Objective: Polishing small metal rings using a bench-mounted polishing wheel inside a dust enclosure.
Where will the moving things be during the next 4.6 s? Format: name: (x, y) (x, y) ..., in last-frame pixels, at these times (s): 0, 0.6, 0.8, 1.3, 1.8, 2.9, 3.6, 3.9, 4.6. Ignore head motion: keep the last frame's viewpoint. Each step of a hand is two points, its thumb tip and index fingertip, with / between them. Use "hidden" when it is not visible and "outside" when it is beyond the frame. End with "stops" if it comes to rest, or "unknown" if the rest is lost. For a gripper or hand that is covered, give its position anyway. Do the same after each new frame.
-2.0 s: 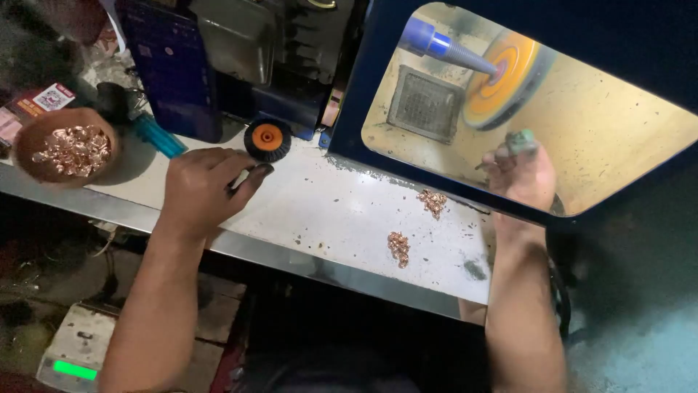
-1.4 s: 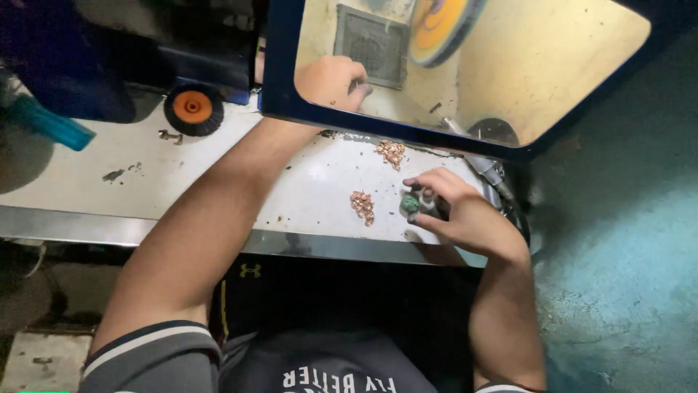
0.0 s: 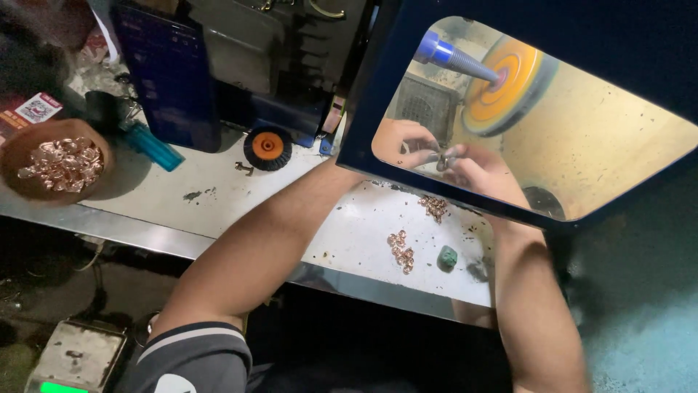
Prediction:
small metal ring: (443, 157) (454, 148) (454, 149) (469, 136) (469, 136) (461, 142) (465, 134) (464, 143) (466, 136)
left hand: (435, 152)/(435, 147) (452, 137)/(460, 140) (449, 140)/(457, 139) (466, 134)/(464, 127) (465, 130)/(465, 124) (456, 135)/(461, 134) (460, 129)/(464, 125) (458, 136)/(459, 134) (461, 135)/(463, 131)
right hand: (449, 162)/(444, 155) (453, 152)/(457, 147) (451, 152)/(455, 149) (472, 138)/(464, 132) (466, 134)/(464, 135) (456, 144)/(450, 139) (468, 134)/(467, 135) (461, 150)/(468, 145) (470, 140)/(466, 141)

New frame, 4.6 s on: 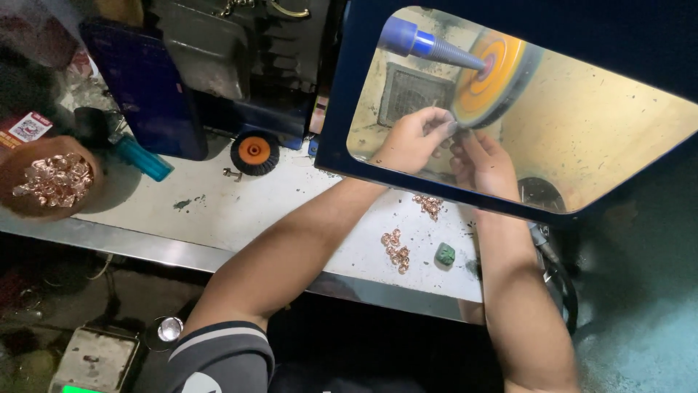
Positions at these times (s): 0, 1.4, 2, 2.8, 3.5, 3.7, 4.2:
right hand: (462, 131)/(458, 132) (458, 137)/(455, 139) (456, 138)/(452, 148) (465, 137)/(458, 135) (453, 130)/(452, 134) (455, 136)/(464, 137) (457, 131)/(459, 135)

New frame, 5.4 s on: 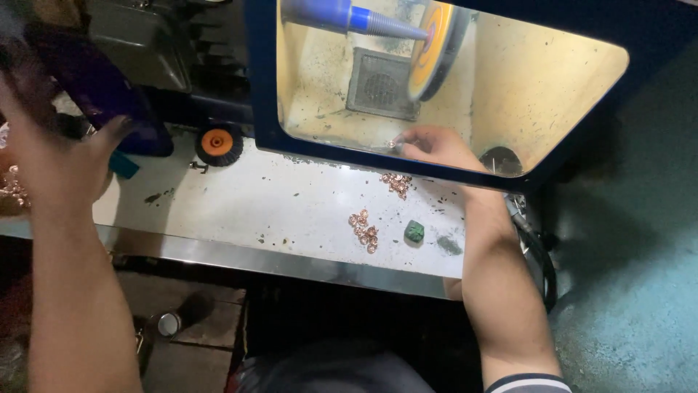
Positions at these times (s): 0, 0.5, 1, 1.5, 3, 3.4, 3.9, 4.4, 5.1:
small metal ring: (394, 144) (395, 143) (399, 141) (397, 143) (397, 144) (399, 142) (399, 142) (397, 143) (418, 123)
dark blue smartphone: (100, 93) (102, 93) (104, 92) (90, 102) (70, 97) (65, 98) (68, 97) (68, 98) (114, 116)
left hand: (132, 111)/(10, 54) (107, 104)/(61, 76) (70, 114)/(27, 73) (107, 119)/(29, 64) (52, 126)/outside (82, 116)/(14, 75) (68, 123)/(0, 73) (48, 105)/outside (368, 171)/(371, 157)
right hand: (401, 148)/(394, 151) (401, 147)/(396, 148) (401, 147)/(397, 150) (403, 147)/(397, 149) (403, 146)/(398, 147) (401, 145)/(398, 147) (403, 145)/(398, 146) (404, 146)/(397, 146) (419, 130)/(416, 124)

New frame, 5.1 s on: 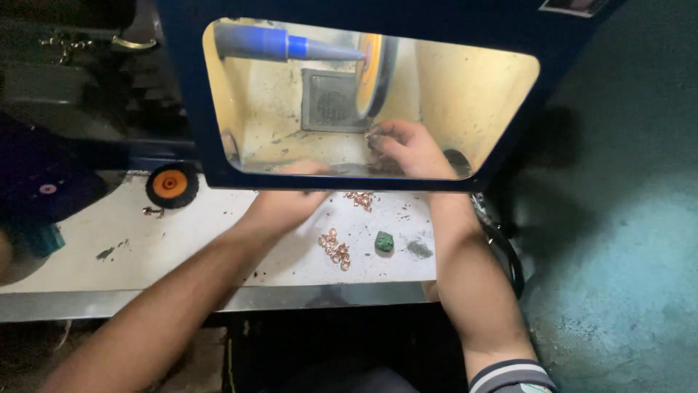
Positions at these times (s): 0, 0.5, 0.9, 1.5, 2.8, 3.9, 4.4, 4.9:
small metal ring: (371, 135) (365, 124) (362, 125) (361, 124) (363, 120) (359, 117) (360, 128) (364, 129)
left hand: (330, 188)/(332, 174) (364, 124)/(364, 112) (360, 125)/(362, 115) (361, 125)/(366, 118) (359, 120)/(360, 120) (356, 119)/(356, 116) (355, 130)/(357, 121) (360, 135)/(359, 127)
right hand: (373, 142)/(369, 136) (369, 122)/(363, 121) (361, 125)/(358, 126) (359, 133)/(361, 130) (368, 125)/(359, 122) (357, 121)/(359, 123) (355, 136)/(356, 135) (363, 131)/(359, 129)

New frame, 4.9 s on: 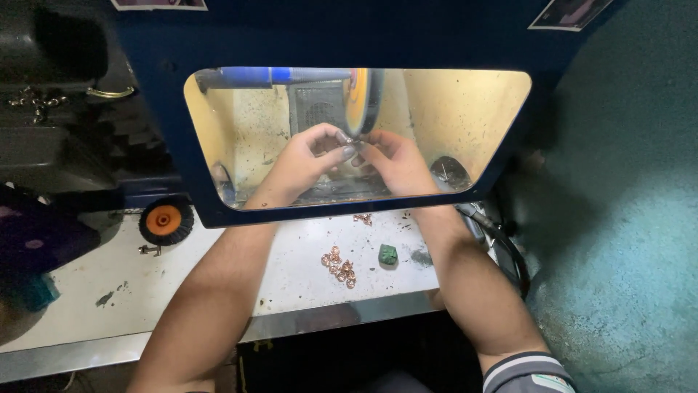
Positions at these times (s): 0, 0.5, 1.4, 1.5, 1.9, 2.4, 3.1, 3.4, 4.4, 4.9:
dark blue smartphone: (39, 227) (39, 227) (39, 227) (39, 227) (39, 227) (39, 227) (39, 227) (39, 227) (3, 210) (2, 209)
left hand: (353, 152)/(352, 143) (353, 147)/(351, 133) (350, 141)/(351, 138) (348, 141)/(351, 140) (347, 143)/(352, 139) (349, 134)/(351, 130) (133, 311)/(117, 291) outside (52, 240)/outside unknown
right hand: (355, 147)/(352, 143) (359, 147)/(354, 151) (358, 148)/(367, 145) (361, 150)/(370, 145) (353, 148)/(351, 147) (363, 138)/(363, 145) (350, 156)/(347, 157) (355, 155)/(350, 156) (351, 156)/(354, 162) (350, 159)/(350, 157)

